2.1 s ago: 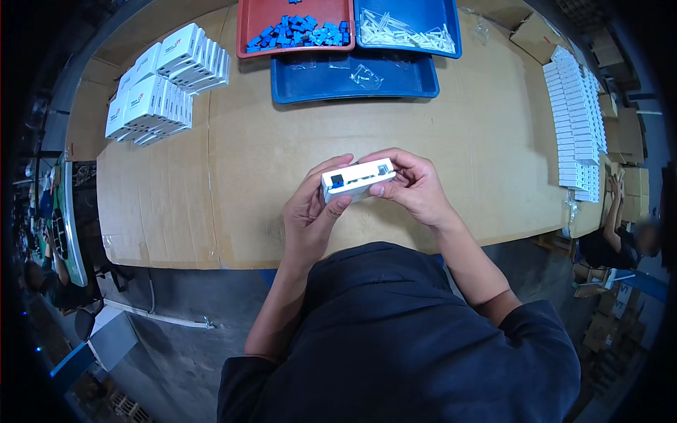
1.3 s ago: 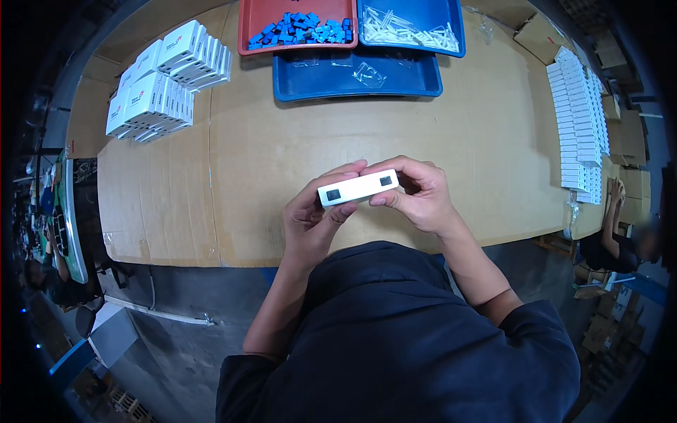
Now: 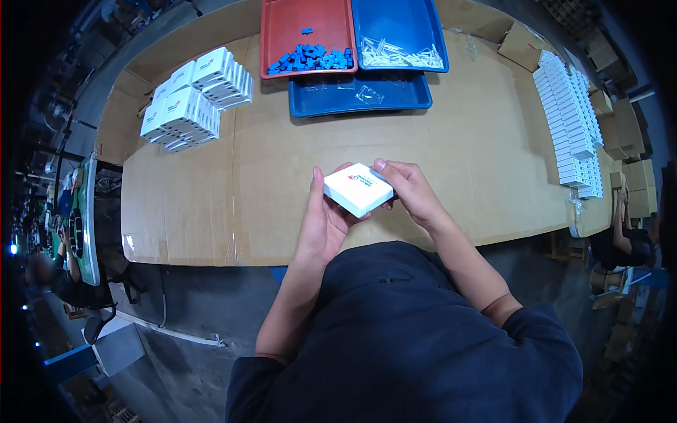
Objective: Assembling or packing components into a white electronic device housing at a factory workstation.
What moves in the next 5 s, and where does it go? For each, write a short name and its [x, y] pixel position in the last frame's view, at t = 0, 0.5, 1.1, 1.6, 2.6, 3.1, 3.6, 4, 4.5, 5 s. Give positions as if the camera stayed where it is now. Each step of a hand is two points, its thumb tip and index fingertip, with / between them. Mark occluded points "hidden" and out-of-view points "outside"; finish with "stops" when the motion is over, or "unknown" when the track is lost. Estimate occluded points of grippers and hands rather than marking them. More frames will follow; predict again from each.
white square device housing: [359, 189] [359, 209] [389, 220] [463, 238] [593, 169] [591, 148] hidden hidden hidden hidden
left hand: [312, 171]/[351, 170] [327, 193]/[360, 181] [379, 231]/[370, 211] [448, 267]/[445, 224] [447, 234]/[448, 207] [450, 240]/[449, 209] [462, 238]/[461, 214] [451, 217]/[445, 218] [323, 219]/[322, 225] [264, 228]/[260, 229]
right hand: [380, 162]/[369, 180] [382, 196]/[370, 187] [381, 248]/[408, 191] [455, 247]/[475, 213] [601, 168]/[598, 166] [597, 145]/[592, 146] [610, 168]/[609, 166] [504, 195]/[500, 200] [417, 218]/[412, 214] [226, 71]/[222, 62]

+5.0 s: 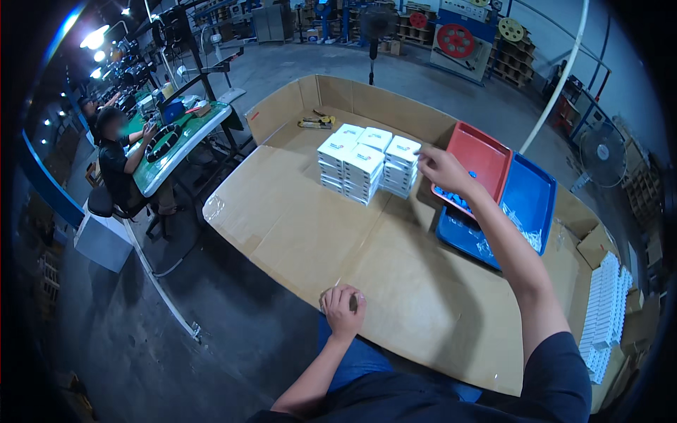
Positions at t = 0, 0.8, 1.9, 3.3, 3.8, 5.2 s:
white square housing base: [376, 140] [378, 122] [432, 324] [436, 355] [437, 354] [426, 345]
white square housing cover: [376, 136] [379, 118] [436, 323] [440, 356] [441, 355] [430, 347]
left hand: [360, 296]/[356, 294] [363, 295]/[360, 293] [423, 304]/[435, 302] [429, 340]/[439, 342] [430, 340]/[438, 342] [423, 355]/[417, 320]
right hand: [419, 167]/[417, 156] [388, 134]/[383, 116] [435, 345]/[442, 319] [425, 373]/[441, 339] [428, 373]/[443, 340] [420, 363]/[428, 344]

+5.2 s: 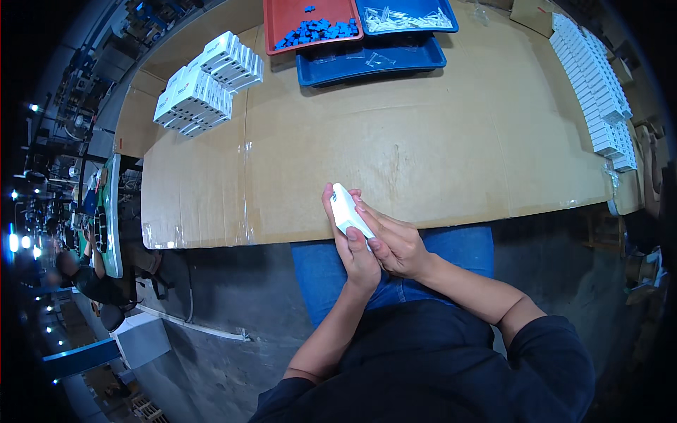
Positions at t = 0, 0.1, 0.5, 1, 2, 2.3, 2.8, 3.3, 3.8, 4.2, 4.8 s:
white square housing base: [347, 214] [347, 215] [344, 213] [354, 216] [348, 240] [349, 248] [347, 237] [353, 217] [372, 225] [383, 202] [355, 203]
white square housing cover: [354, 213] [355, 214] [354, 208] [360, 213] [356, 236] [358, 241] [356, 232] [363, 211] [382, 222] [392, 195] [366, 202]
left hand: [348, 230]/[330, 188] [347, 232]/[329, 190] [349, 228]/[326, 184] [384, 241]/[332, 182] [356, 270]/[335, 207] [354, 273]/[335, 212] [350, 268]/[328, 200] [328, 211]/[353, 187] [351, 211]/[383, 198] [399, 224]/[371, 182] [352, 202]/[363, 189]
right hand: [368, 239]/[359, 209] [368, 239]/[358, 210] [374, 233]/[359, 203] [362, 223]/[354, 198] [357, 247]/[350, 213] [361, 250]/[350, 217] [365, 237]/[350, 211] [369, 252]/[363, 196] [373, 260]/[371, 200] [426, 204]/[382, 172] [379, 230]/[371, 193]

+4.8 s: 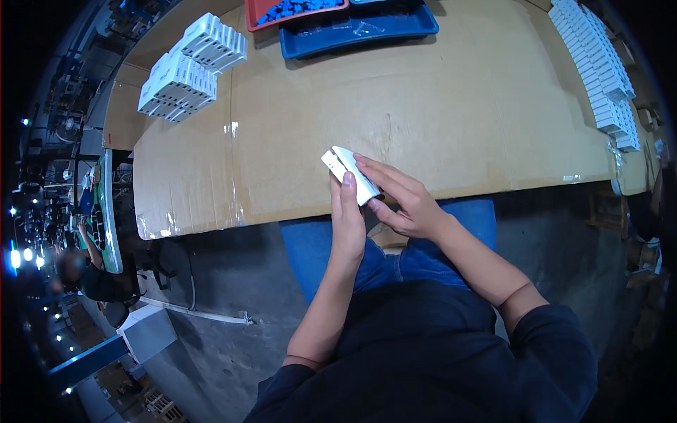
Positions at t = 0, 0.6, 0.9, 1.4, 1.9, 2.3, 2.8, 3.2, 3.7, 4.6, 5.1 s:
white square housing base: [345, 177] [348, 182] [350, 186] [354, 179] [339, 181] [338, 192] [335, 196] [345, 197] [339, 216] [335, 196] [360, 205]
white square housing cover: [357, 174] [359, 178] [361, 180] [361, 174] [349, 179] [349, 191] [347, 194] [354, 193] [347, 211] [346, 190] [370, 202]
left hand: [342, 176]/[354, 162] [346, 178]/[360, 167] [343, 182]/[361, 173] [372, 204]/[325, 146] [325, 195]/[320, 153] [328, 216]/[322, 160] [330, 222]/[319, 166] [367, 228]/[316, 165] [349, 242]/[322, 181] [313, 202]/[320, 165] [333, 189]/[368, 174]
right hand: [371, 204]/[361, 165] [373, 199]/[365, 168] [375, 202]/[366, 172] [372, 176]/[357, 169] [356, 214]/[352, 173] [359, 225]/[355, 187] [360, 226]/[351, 191] [354, 197]/[346, 178] [348, 222]/[341, 184] [358, 224]/[353, 164] [364, 241]/[352, 181]

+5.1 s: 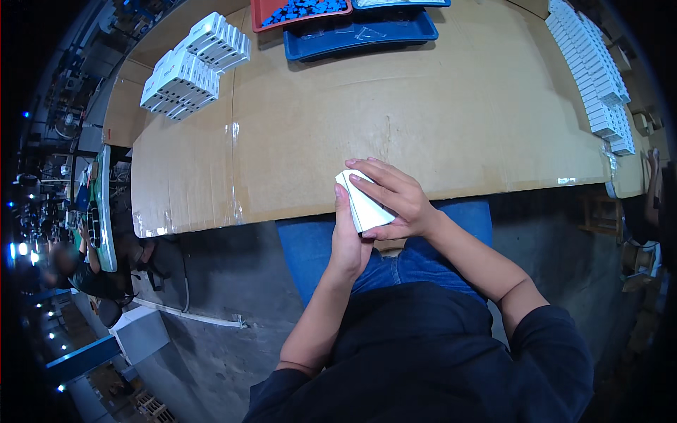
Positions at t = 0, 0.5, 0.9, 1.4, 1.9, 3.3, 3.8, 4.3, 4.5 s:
white square housing base: [360, 203] [360, 183] [337, 182] [339, 182] [344, 182] [336, 176] [336, 189] [343, 187] [343, 195]
white square housing cover: [369, 200] [369, 176] [349, 179] [350, 178] [355, 178] [348, 178] [351, 183] [357, 185] [355, 192]
left hand: [333, 187]/[368, 173] [355, 181]/[349, 160] [331, 179]/[349, 171] [337, 178]/[356, 176] [338, 176]/[359, 175] [325, 198]/[319, 143] [315, 208]/[323, 152] [355, 216]/[318, 150] [362, 214]/[324, 156]
right hand: [363, 238]/[353, 179] [375, 178]/[359, 152] [366, 204]/[351, 170] [365, 200]/[356, 171] [365, 202]/[363, 175] [354, 212]/[349, 171] [360, 214]/[356, 180] [365, 180]/[349, 171] [353, 197]/[348, 171]

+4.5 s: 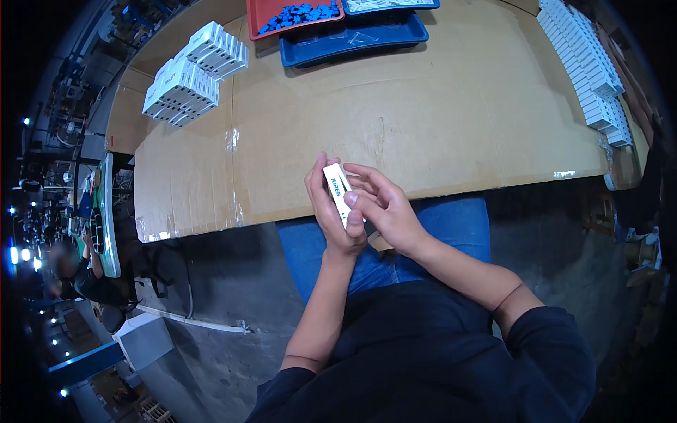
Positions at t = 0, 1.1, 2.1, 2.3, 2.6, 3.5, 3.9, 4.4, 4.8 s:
white square housing base: [338, 194] [331, 189] [364, 214] [361, 175] [339, 164] [333, 130] stops
white square housing cover: [349, 189] [342, 187] [373, 205] [397, 131] [395, 138] [382, 115] stops
small clear plastic cover: [360, 38] [360, 38] [360, 38] [360, 38] [360, 38] [360, 38] [365, 41] [357, 33] [354, 124]
left hand: [355, 210]/[320, 156] [319, 217]/[322, 160] [335, 192]/[376, 183] [322, 165]/[350, 142] [326, 173]/[317, 147] [357, 159]/[344, 139] [357, 158]/[336, 135] [346, 157]/[330, 138] [343, 129]/[359, 118]
right hand: [348, 194]/[343, 170] [361, 196]/[349, 168] [375, 229]/[366, 172] [399, 133]/[395, 104] [397, 158]/[408, 144] [387, 127]/[390, 123] [379, 43]/[381, 32] [371, 31]/[371, 33] [378, 125]/[374, 124]

